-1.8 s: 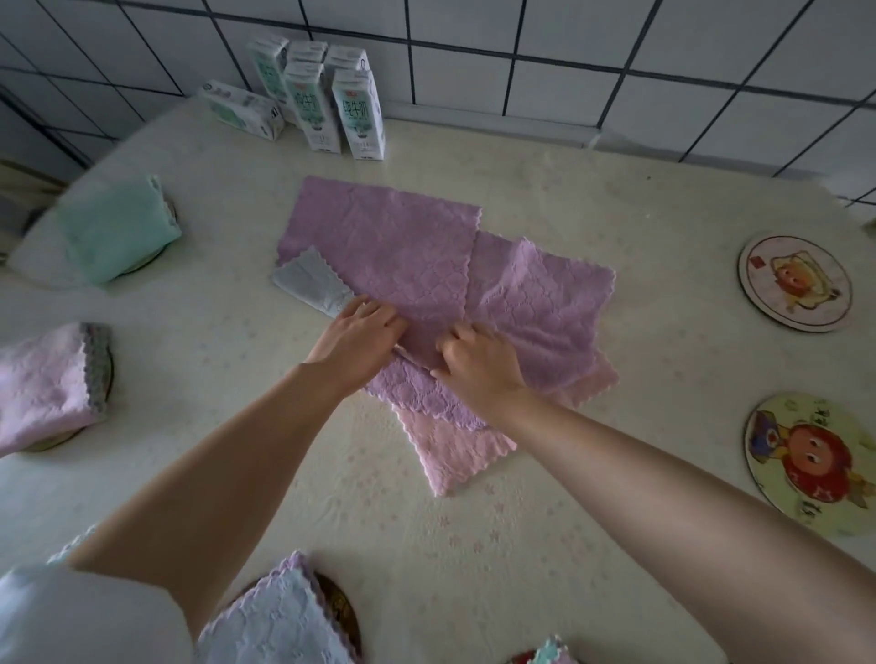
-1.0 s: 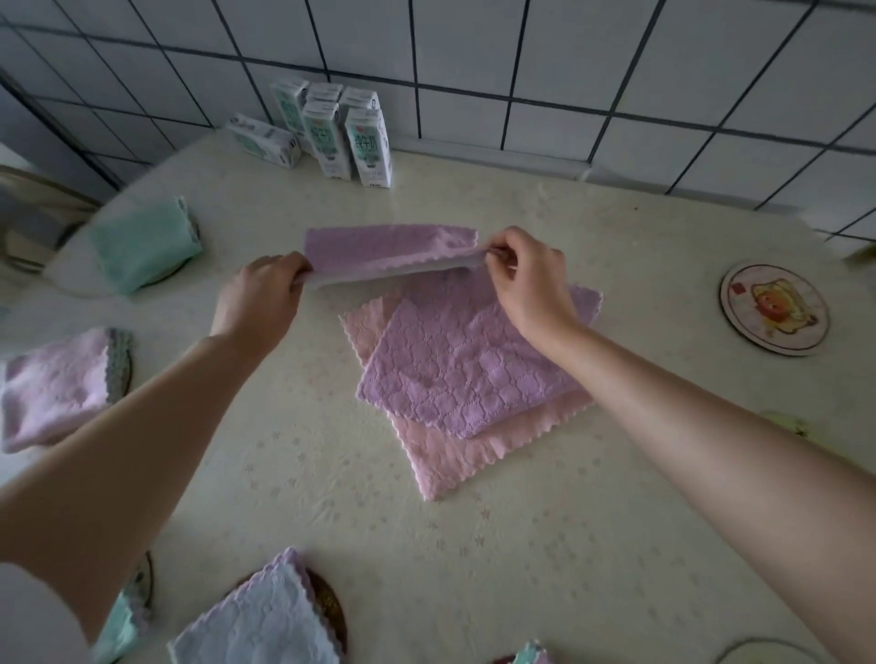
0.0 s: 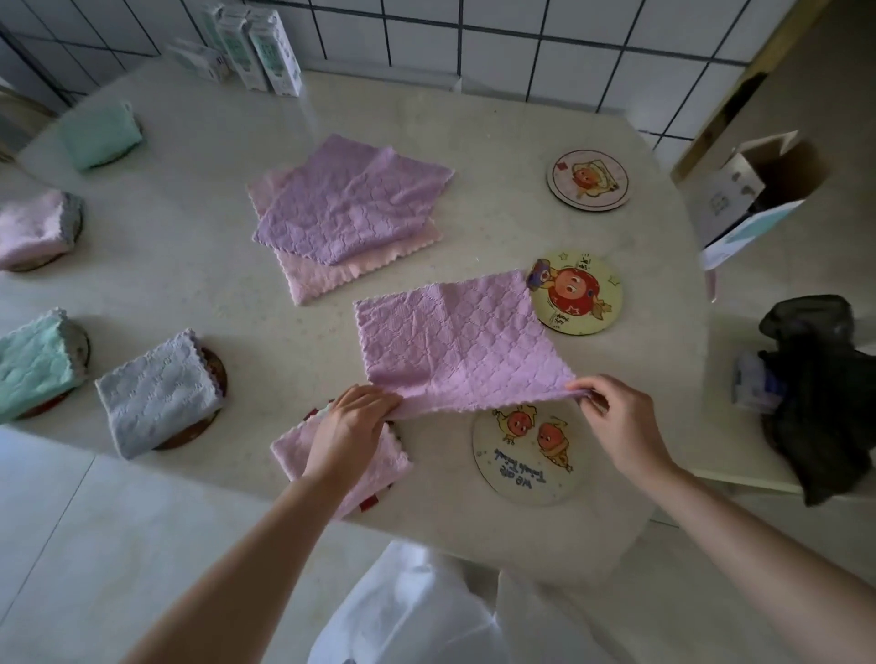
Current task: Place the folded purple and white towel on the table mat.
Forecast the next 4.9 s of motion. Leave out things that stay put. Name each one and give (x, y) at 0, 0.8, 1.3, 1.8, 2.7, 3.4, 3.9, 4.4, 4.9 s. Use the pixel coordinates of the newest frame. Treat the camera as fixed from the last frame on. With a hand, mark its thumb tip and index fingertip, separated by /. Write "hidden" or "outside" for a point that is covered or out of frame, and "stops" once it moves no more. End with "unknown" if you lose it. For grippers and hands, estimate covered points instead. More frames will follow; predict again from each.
purple and white towel: (458, 346) (453, 333) (453, 326) (453, 321) (450, 317) (451, 322) (449, 316) (461, 311) (461, 341)
left hand: (381, 412)/(397, 402) (368, 353)/(362, 363) (369, 319)/(372, 330) (367, 303)/(370, 310) (453, 405)/(455, 361) (385, 392)/(388, 370) (446, 389)/(445, 333) (464, 378)/(483, 350) (464, 403)/(476, 391)
right hand: (583, 402)/(572, 388) (546, 300)/(544, 304) (533, 288)/(536, 296) (533, 282)/(537, 288) (520, 390)/(483, 361) (552, 391)/(522, 363) (536, 344)/(518, 342) (502, 380)/(487, 375) (530, 388)/(492, 363)

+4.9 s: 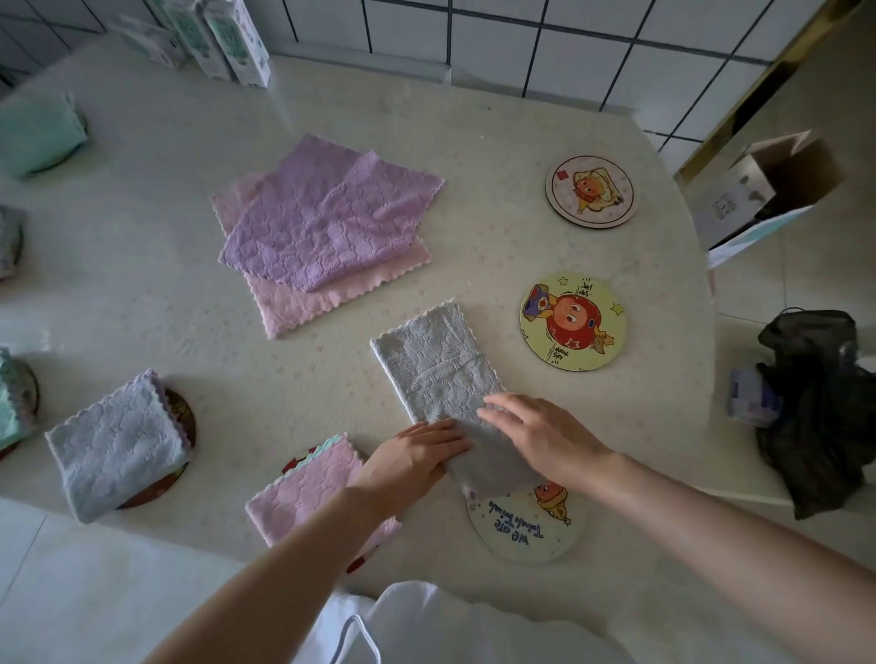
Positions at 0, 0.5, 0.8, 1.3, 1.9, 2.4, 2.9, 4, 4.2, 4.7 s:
purple and white towel: (452, 394) (446, 382) (445, 373) (443, 369) (442, 371) (446, 368) (444, 372) (513, 464) (517, 489) (514, 495)
left hand: (455, 457)/(468, 439) (432, 435)/(450, 413) (414, 390)/(416, 406) (409, 368)/(409, 388) (406, 385)/(395, 357) (426, 399)/(427, 358) (400, 357)/(394, 341) (466, 459)/(466, 449) (475, 488)/(475, 479) (474, 484)/(472, 479)
right hand: (526, 436)/(486, 409) (530, 418)/(487, 402) (481, 361)/(502, 383) (478, 340)/(494, 360) (476, 328)/(495, 338) (484, 387)/(492, 364) (486, 378)/(498, 376) (579, 469)/(575, 468) (583, 505)/(581, 504) (590, 516)/(592, 515)

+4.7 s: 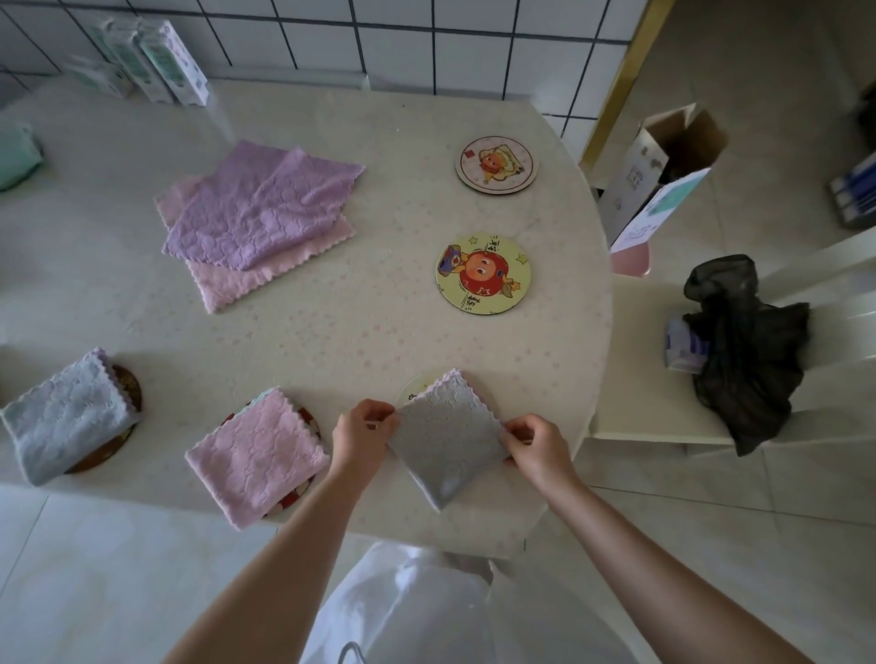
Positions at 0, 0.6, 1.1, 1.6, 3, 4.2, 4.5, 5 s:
purple and white towel: (263, 205) (263, 205) (263, 205) (261, 203) (240, 172) (425, 312) (430, 314) (423, 309)
left hand: (395, 416)/(393, 412) (333, 345)/(337, 334) (267, 261)/(271, 251) (287, 252)/(289, 237) (217, 168)/(224, 162) (420, 391)/(422, 376) (397, 397)/(400, 374) (407, 395)/(409, 391)
right hand: (501, 434)/(504, 433) (471, 334)/(467, 327) (361, 231)/(352, 226) (339, 221)/(329, 218) (211, 122)/(225, 128) (534, 307)/(517, 309) (537, 320)/(530, 320) (514, 294)/(512, 292)

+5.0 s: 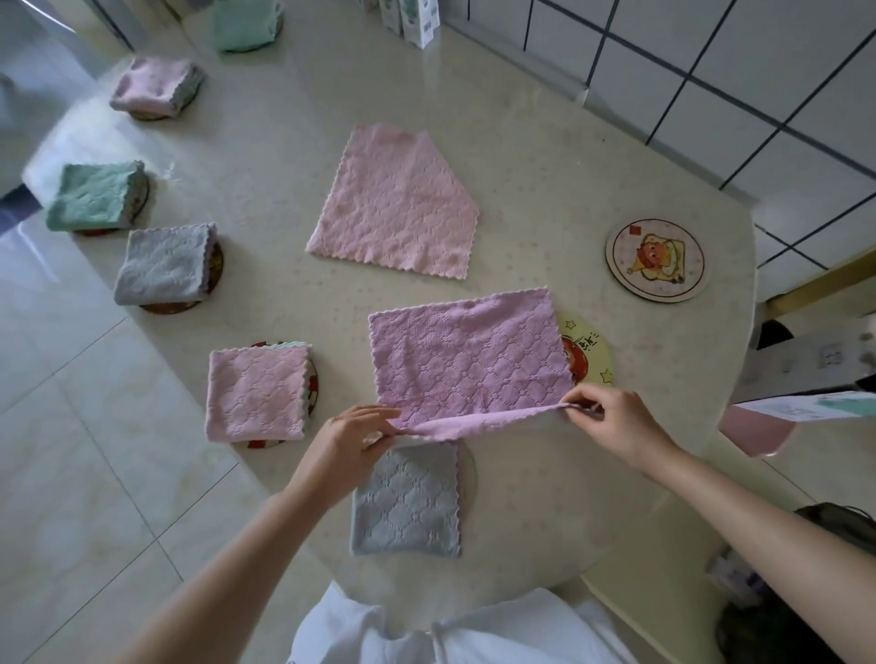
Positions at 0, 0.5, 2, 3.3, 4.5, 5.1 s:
purple and white towel: (469, 364) (470, 349) (469, 329) (463, 335) (435, 387) (413, 358)
left hand: (394, 438)/(398, 436) (376, 345)/(374, 352) (385, 325)/(370, 309) (417, 424)/(400, 385) (433, 437)/(449, 420) (389, 384)/(391, 399)
right hand: (566, 414)/(564, 412) (556, 324)/(558, 320) (552, 294)/(561, 282) (565, 385)/(540, 367) (527, 405)/(473, 390) (466, 363)/(470, 367)

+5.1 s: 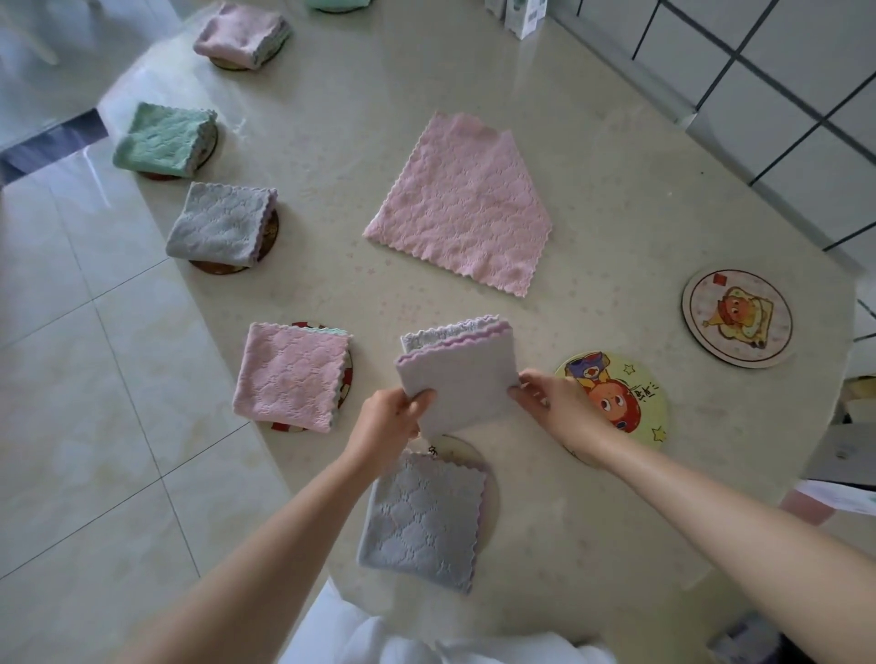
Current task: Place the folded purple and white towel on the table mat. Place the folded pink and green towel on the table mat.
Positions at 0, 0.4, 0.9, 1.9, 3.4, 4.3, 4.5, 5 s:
purple and white towel: (460, 376) (459, 366) (457, 368) (462, 365) (525, 365) (611, 410) (609, 409) (601, 412)
left hand: (428, 396)/(426, 410) (421, 370)/(423, 376) (419, 360)/(418, 379) (444, 398)/(436, 344) (507, 329)/(516, 319) (561, 359)/(561, 354) (560, 360)/(553, 354) (463, 294)/(483, 271)
right hand: (513, 390)/(515, 394) (514, 379)/(518, 383) (493, 344)/(504, 354) (494, 388)/(530, 346) (544, 382)/(556, 368) (647, 438)/(652, 443) (651, 438)/(662, 452) (608, 318)/(604, 310)

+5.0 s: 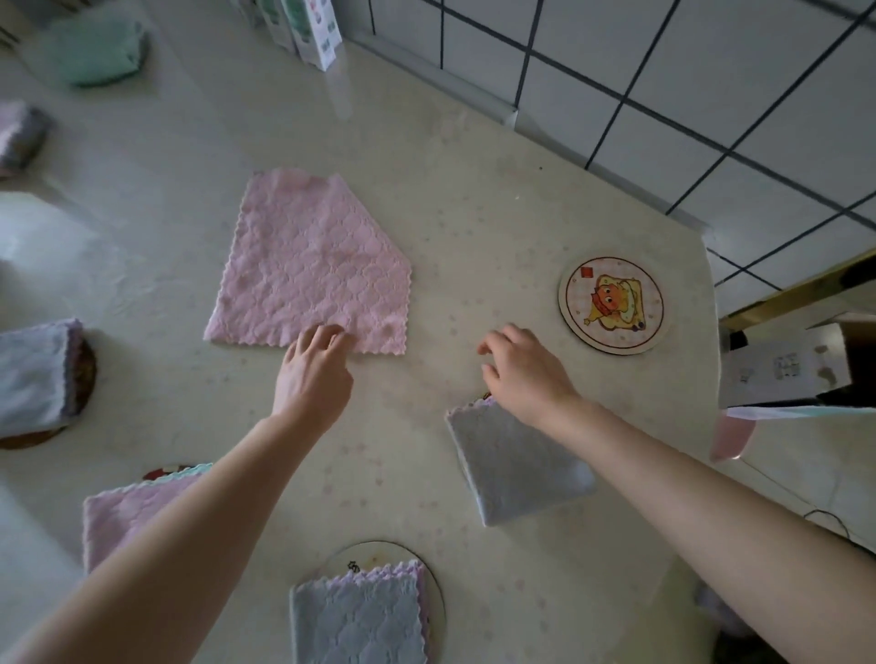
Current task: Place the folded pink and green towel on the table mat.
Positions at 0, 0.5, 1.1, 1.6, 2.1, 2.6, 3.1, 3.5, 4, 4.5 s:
pink and green towel: (311, 267) (308, 265) (301, 253) (318, 204) (318, 267) (348, 418) (336, 388) (340, 379) (341, 378) (332, 373)
left hand: (335, 374)/(350, 340) (305, 360)/(326, 335) (281, 335)/(284, 307) (188, 211)/(199, 181) (188, 346)/(196, 305) (259, 544)/(276, 519) (209, 428)/(212, 429) (222, 386)/(231, 391) (220, 378)/(224, 387) (343, 461)/(336, 409)
right hand: (488, 357)/(484, 346) (412, 357)/(402, 347) (382, 268)/(385, 273) (401, 135)/(404, 144) (437, 274)/(439, 281) (493, 455)/(488, 457) (439, 328)/(436, 329) (416, 293)/(417, 296) (409, 292)/(416, 290) (412, 434)/(377, 395)

